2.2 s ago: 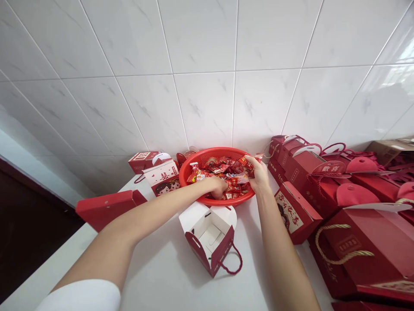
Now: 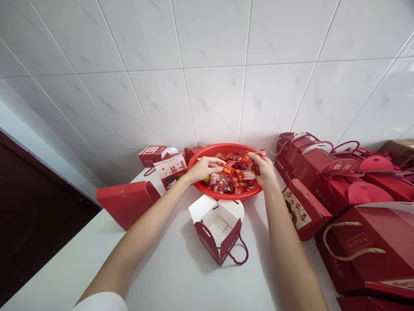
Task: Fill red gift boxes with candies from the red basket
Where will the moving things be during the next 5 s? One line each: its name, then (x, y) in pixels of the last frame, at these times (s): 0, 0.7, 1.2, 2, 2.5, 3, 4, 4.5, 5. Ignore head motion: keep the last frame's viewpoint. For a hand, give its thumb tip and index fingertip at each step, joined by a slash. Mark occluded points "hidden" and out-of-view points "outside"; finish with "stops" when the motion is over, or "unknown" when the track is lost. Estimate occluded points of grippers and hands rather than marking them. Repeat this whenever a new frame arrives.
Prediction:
small red gift box with cord handle: (219, 231) (219, 231) (218, 233) (216, 235) (214, 236) (208, 241) (216, 236) stops
red candy with gold lettering: (226, 170) (218, 204) (217, 243) stops
handful of red wrapped candies: (257, 161) (253, 162) (243, 161) (218, 192) (218, 194) (206, 238) stops
left hand: (226, 171)/(226, 166) (222, 198)/(228, 191) (189, 241)/(204, 214) (188, 242)/(205, 208) (189, 241)/(201, 212) (191, 227)/(204, 205) (215, 200)/(221, 191) (215, 199)/(214, 194) (217, 195)/(217, 193)
right hand: (247, 153)/(253, 157) (242, 156)/(248, 160) (228, 164)/(236, 166) (195, 196)/(210, 206) (194, 207)/(213, 210) (206, 227)/(204, 216) (241, 262)/(234, 246) (240, 258)/(233, 243) (240, 258)/(233, 244)

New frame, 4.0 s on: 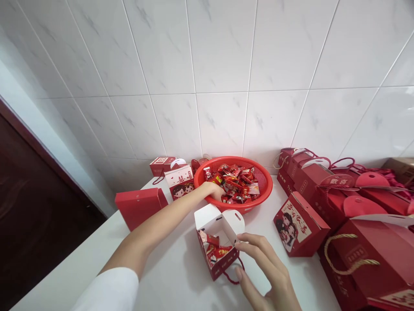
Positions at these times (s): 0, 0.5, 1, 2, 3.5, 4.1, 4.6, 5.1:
small red gift box with cord handle: (220, 244) (220, 244) (220, 244) (220, 244) (218, 248) (219, 252) (218, 251) (220, 254)
left hand: (218, 210)/(225, 202) (219, 209)/(218, 204) (221, 205)/(221, 203) (225, 184)/(230, 178) (225, 190)/(231, 184) (223, 191)/(230, 184) (219, 186)/(225, 179) (205, 237)/(192, 245)
right hand: (242, 267)/(236, 249) (241, 263)/(235, 248) (241, 263)/(235, 248) (240, 260)/(233, 248) (230, 273)/(228, 272) (226, 281)/(223, 273) (225, 278)/(223, 271) (222, 285)/(224, 274)

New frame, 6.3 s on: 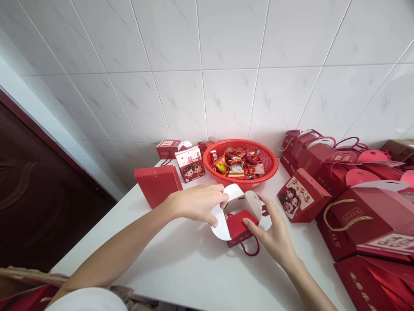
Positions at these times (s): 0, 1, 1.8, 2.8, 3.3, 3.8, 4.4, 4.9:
small red gift box with cord handle: (238, 220) (237, 226) (238, 229) (280, 228) outside outside outside hidden
left hand: (214, 224)/(220, 213) (237, 226)/(245, 194) (236, 227)/(238, 212) (300, 204)/(298, 187) (382, 289)/(367, 200) (280, 241)/(281, 225) (255, 239)/(261, 231) (192, 186)/(195, 179)
right hand: (247, 216)/(255, 195) (250, 220)/(239, 215) (251, 219)/(251, 215) (266, 200)/(271, 187) unknown

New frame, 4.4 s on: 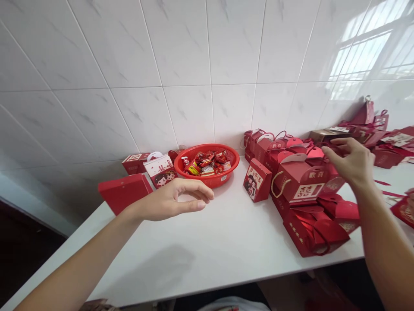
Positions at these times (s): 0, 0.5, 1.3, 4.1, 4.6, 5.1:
red paper gift bag with window: (125, 193) (125, 193) (160, 194) hidden (189, 181) (189, 184)
left hand: (206, 207)/(213, 203) (157, 183)/(161, 179) (163, 178)/(154, 179) unknown
right hand: (321, 148)/(326, 144) (272, 204)/(269, 195) (198, 206)/(196, 207) unknown

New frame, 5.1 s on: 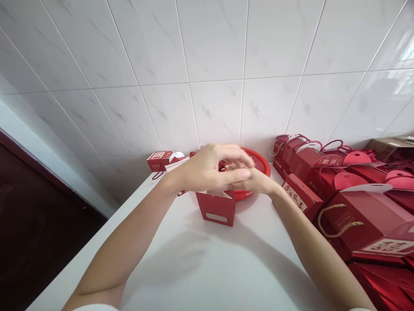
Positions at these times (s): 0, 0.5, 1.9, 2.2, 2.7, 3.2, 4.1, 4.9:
left hand: (249, 172)/(253, 172) (220, 185)/(215, 189) (223, 195)/(229, 189) (231, 186)/(234, 183) (230, 169)/(232, 169) (226, 172)/(233, 164) (233, 167)/(237, 165) (229, 171)/(234, 167)
right hand: (226, 185)/(225, 177) (230, 195)/(239, 199) (237, 167)/(239, 153) (239, 162)/(237, 163) (230, 173)/(228, 169) (238, 163)/(236, 160) (238, 157)/(241, 159) (243, 155)/(247, 158)

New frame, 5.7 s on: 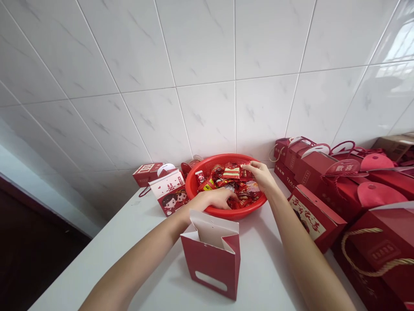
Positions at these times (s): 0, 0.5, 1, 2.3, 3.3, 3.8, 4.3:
bunch of red and striped wrapped candies: (238, 173) (238, 172) (240, 171) (244, 169) (253, 165) stops
left hand: (228, 208)/(238, 201) (225, 209)/(235, 210) (236, 194)/(229, 197) (241, 177)/(243, 181) (233, 189)/(243, 176) (231, 190)/(241, 176) (229, 190)/(237, 180)
right hand: (240, 164)/(247, 169) (240, 164)/(245, 168) (241, 163)/(246, 168) (243, 160)/(246, 164) (255, 155)/(256, 157) (259, 153)/(260, 158) (258, 153)/(261, 158)

